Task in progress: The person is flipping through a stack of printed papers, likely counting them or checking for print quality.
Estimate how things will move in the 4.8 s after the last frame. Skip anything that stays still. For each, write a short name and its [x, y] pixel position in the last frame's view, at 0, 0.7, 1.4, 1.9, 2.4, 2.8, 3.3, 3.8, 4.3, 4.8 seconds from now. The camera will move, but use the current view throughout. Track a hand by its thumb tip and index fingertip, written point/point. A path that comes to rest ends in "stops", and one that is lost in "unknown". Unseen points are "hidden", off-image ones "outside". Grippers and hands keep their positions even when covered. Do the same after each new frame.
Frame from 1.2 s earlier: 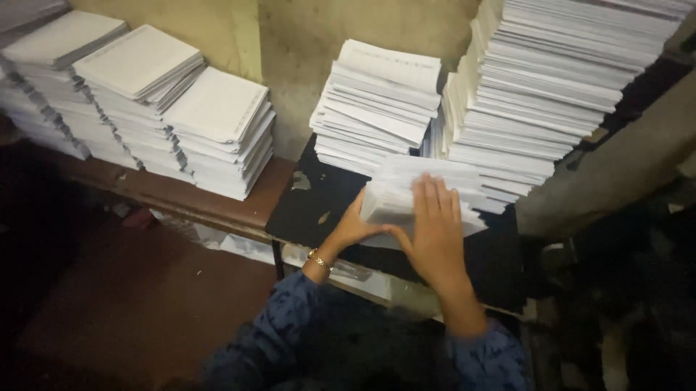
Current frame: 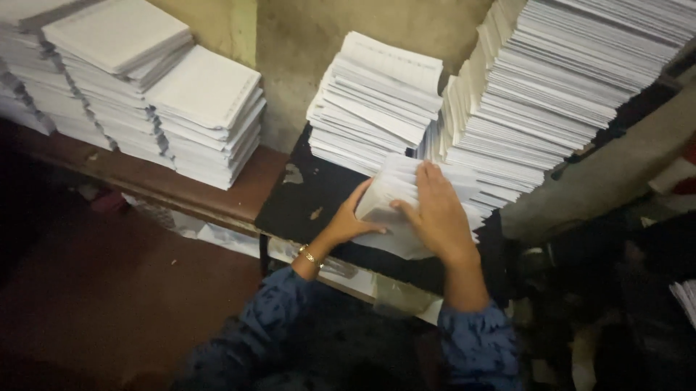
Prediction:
left hand: [387, 235]/[374, 179] [384, 233]/[370, 178] [383, 229]/[366, 176] [381, 228]/[370, 200] [378, 225]/[371, 208] [377, 224]/[368, 202] [379, 221]/[366, 203] [377, 222]/[369, 203] stops
right hand: [391, 203]/[419, 168] [494, 235]/[472, 201] [492, 244]/[476, 209] [489, 258]/[497, 243] [604, 357]/[612, 268] [416, 245]/[456, 225] [410, 240]/[427, 224] [414, 239]/[427, 225] [416, 239]/[425, 235] [419, 237]/[424, 233]

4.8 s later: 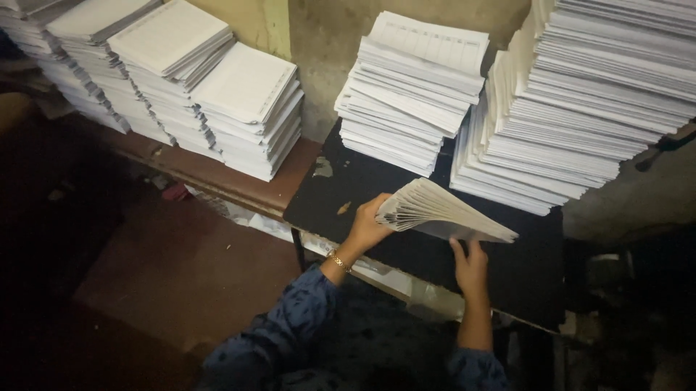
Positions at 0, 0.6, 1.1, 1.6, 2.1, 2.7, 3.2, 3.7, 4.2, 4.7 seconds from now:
left hand: [404, 222]/[399, 200] [404, 223]/[399, 203] [404, 225]/[399, 202] [403, 224]/[399, 203] [401, 225]/[397, 205] [418, 235]/[399, 169] [402, 254]/[403, 162] [387, 183]/[410, 148] [402, 170]/[419, 142] [357, 164]/[388, 141]
right hand: [454, 238]/[461, 234] [447, 245]/[466, 226] [451, 241]/[461, 231] [452, 241]/[460, 234] [447, 235]/[468, 227] [459, 237]/[483, 218] [461, 236]/[505, 218] [459, 229]/[479, 217] stops

